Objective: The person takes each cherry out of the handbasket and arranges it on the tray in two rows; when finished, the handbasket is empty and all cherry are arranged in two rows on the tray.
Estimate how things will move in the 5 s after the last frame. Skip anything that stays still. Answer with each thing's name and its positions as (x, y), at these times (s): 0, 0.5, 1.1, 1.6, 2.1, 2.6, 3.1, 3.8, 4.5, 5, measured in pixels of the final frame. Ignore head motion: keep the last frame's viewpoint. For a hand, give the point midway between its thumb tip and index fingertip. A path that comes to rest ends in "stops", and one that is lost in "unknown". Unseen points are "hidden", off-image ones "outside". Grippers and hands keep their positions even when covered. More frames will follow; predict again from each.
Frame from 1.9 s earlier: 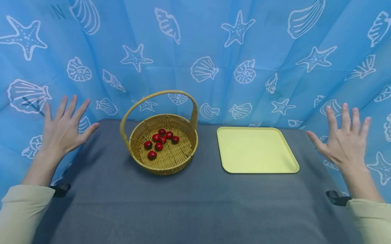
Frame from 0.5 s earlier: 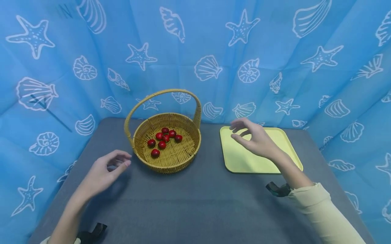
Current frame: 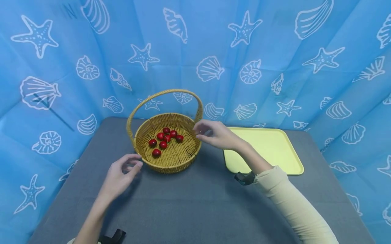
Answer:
dark red cherry: (180, 138) (180, 138) (180, 138) (180, 138) (177, 138) (175, 136) (181, 135) (213, 130) (231, 129) (233, 130)
right hand: (199, 135) (181, 128) (175, 122) (177, 131) (179, 140) (176, 137) (184, 135) (217, 131) (234, 131) (235, 130)

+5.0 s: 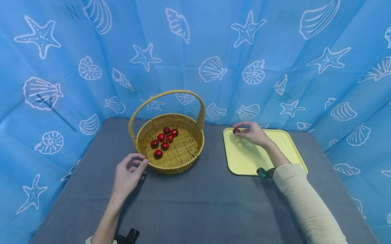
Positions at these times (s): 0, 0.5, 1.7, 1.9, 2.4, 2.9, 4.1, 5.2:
right hand: (238, 131) (237, 135) (239, 134) (239, 132) (231, 128) (221, 131) (183, 130) (175, 127)

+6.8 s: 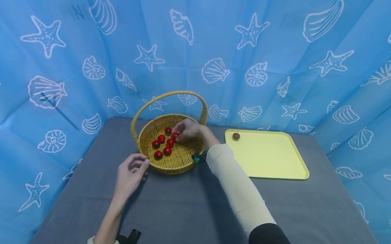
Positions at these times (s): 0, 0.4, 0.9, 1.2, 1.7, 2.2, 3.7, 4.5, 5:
red cherry: (175, 136) (176, 132) (186, 133) (201, 134) (233, 125) (248, 129) (248, 135) stops
right hand: (178, 137) (178, 133) (189, 134) (202, 137) (234, 129) (249, 130) (251, 134) (249, 129) (237, 126)

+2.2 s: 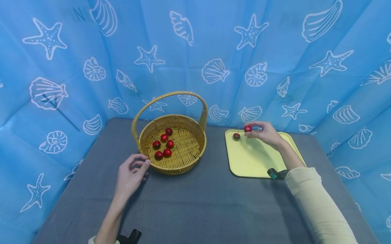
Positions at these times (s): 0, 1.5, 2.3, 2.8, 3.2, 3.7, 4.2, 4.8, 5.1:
right hand: (249, 130) (251, 135) (249, 129) (237, 126) (224, 129) (201, 133) (179, 130) (173, 124) (174, 124)

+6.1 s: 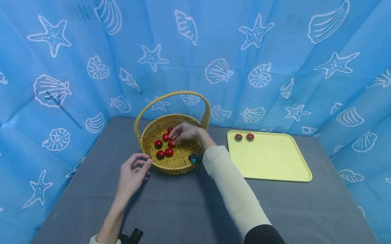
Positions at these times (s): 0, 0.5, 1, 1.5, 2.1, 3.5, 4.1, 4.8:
red cherry: (172, 144) (172, 144) (172, 135) (184, 133) (227, 128) (268, 134) (266, 137) (264, 140)
right hand: (176, 141) (176, 144) (176, 135) (188, 133) (230, 131) (270, 132) (267, 138) (271, 137)

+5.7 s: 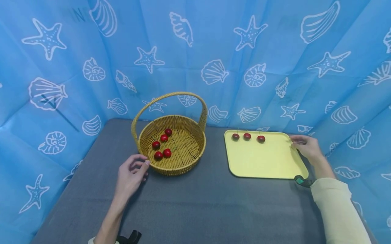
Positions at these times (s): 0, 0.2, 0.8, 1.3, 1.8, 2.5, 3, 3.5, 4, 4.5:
right hand: (295, 140) (296, 143) (297, 144) (287, 134) (267, 127) (232, 133) (203, 135) (178, 132) (168, 132) (167, 134)

